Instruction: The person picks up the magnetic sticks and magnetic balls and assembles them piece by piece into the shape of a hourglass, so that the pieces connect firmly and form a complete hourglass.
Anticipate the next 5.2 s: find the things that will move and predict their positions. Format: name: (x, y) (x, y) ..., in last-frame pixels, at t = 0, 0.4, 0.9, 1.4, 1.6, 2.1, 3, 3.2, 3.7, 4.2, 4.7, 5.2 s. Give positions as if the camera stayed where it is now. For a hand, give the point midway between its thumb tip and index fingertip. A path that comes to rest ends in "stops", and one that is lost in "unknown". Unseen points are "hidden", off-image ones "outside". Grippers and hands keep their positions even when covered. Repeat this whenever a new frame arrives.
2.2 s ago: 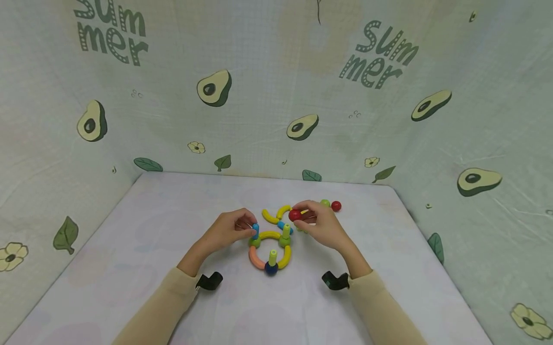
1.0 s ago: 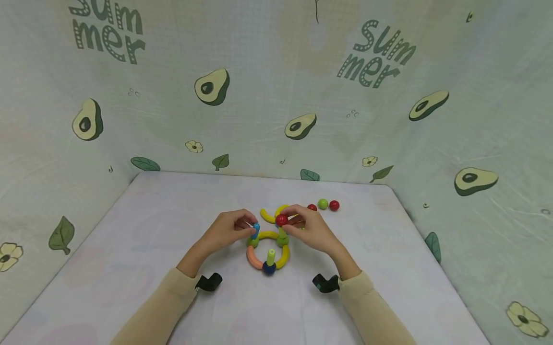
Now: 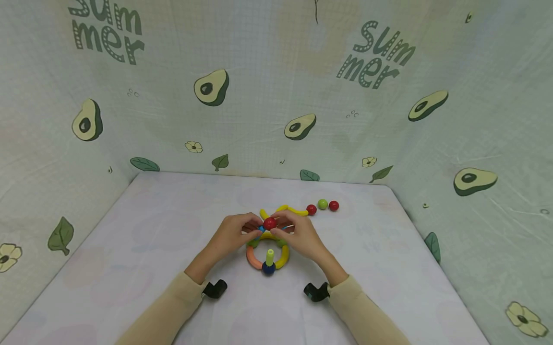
left hand: (263, 233) (263, 234) (263, 234) (264, 236) (267, 243) (270, 250) (270, 236) (270, 236) (270, 238) (270, 241) (268, 239) (266, 236)
right hand: (271, 227) (271, 227) (271, 227) (274, 226) (275, 225) (275, 225) (276, 228) (276, 230) (276, 234) (276, 238) (274, 237) (271, 233)

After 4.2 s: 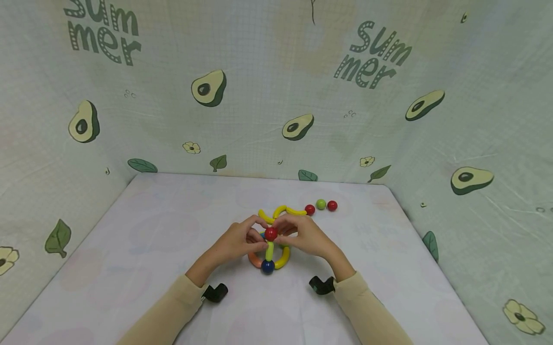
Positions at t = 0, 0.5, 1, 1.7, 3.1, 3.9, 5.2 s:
short light green magnetic stick: hidden hidden hidden (302, 226) (303, 228) (303, 235) (277, 216)
right hand: (274, 238) (272, 237) (270, 233) (289, 226) (302, 230) (304, 239) (277, 219)

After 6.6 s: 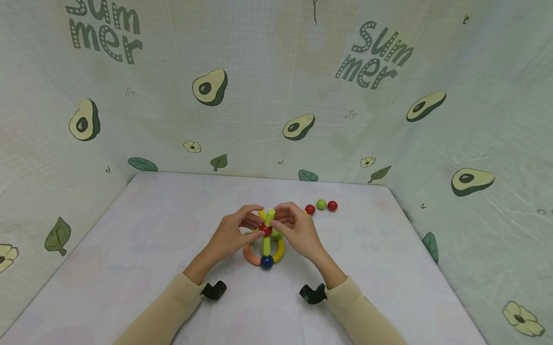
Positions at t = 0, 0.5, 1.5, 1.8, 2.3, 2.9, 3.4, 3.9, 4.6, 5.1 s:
red magnetic ball: (332, 205) (332, 205) (332, 205) (332, 205) (332, 205) (333, 206) (331, 206) (313, 200) (286, 203) (277, 205)
right hand: (273, 219) (271, 219) (297, 211) (317, 209) (333, 209) (334, 208) (330, 208) (313, 202) (288, 207) (278, 208)

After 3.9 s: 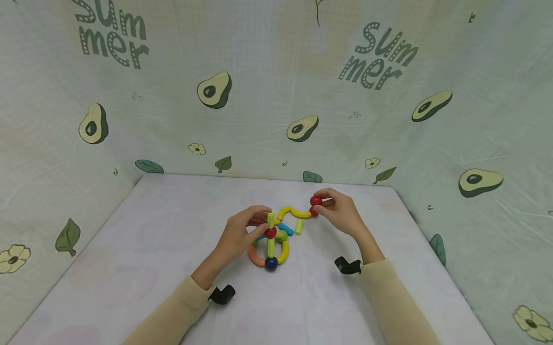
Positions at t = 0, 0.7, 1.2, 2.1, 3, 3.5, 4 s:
red magnetic ball: (316, 201) (290, 204) (280, 206) (275, 207) stops
left hand: (271, 222) (270, 221) (270, 222) (268, 218) (270, 212) stops
right hand: (317, 203) (292, 208) (281, 210) (278, 209) (278, 211) (279, 211) (285, 212)

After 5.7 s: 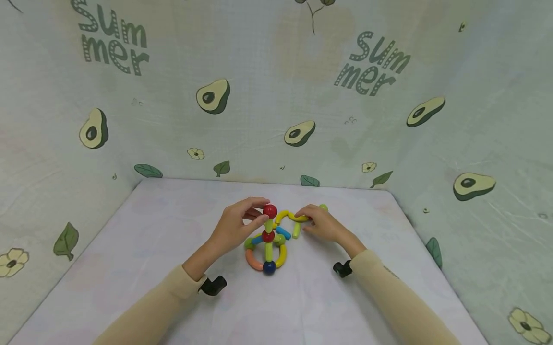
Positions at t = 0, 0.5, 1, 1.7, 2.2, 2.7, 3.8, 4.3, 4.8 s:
red magnetic ball: (270, 211) (269, 211) (259, 210) (251, 211) (249, 211) stops
short light green magnetic stick: (296, 231) (297, 231) (296, 231) (296, 233) (298, 234) (293, 225) (273, 219) (271, 223) (270, 223)
left hand: (269, 213) (268, 214) (258, 212) (251, 214) (250, 214) stops
right hand: (301, 225) (297, 228) (295, 233) (296, 238) (298, 238) (292, 229) (273, 224) stops

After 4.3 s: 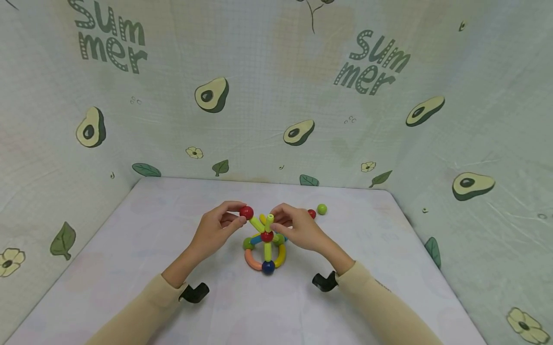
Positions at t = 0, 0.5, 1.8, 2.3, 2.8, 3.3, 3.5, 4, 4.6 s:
red magnetic ball: (311, 214) (311, 214) (311, 216) (311, 222) (311, 225) (312, 227) stops
right hand: (271, 225) (270, 226) (307, 221) (307, 227) (307, 231) stops

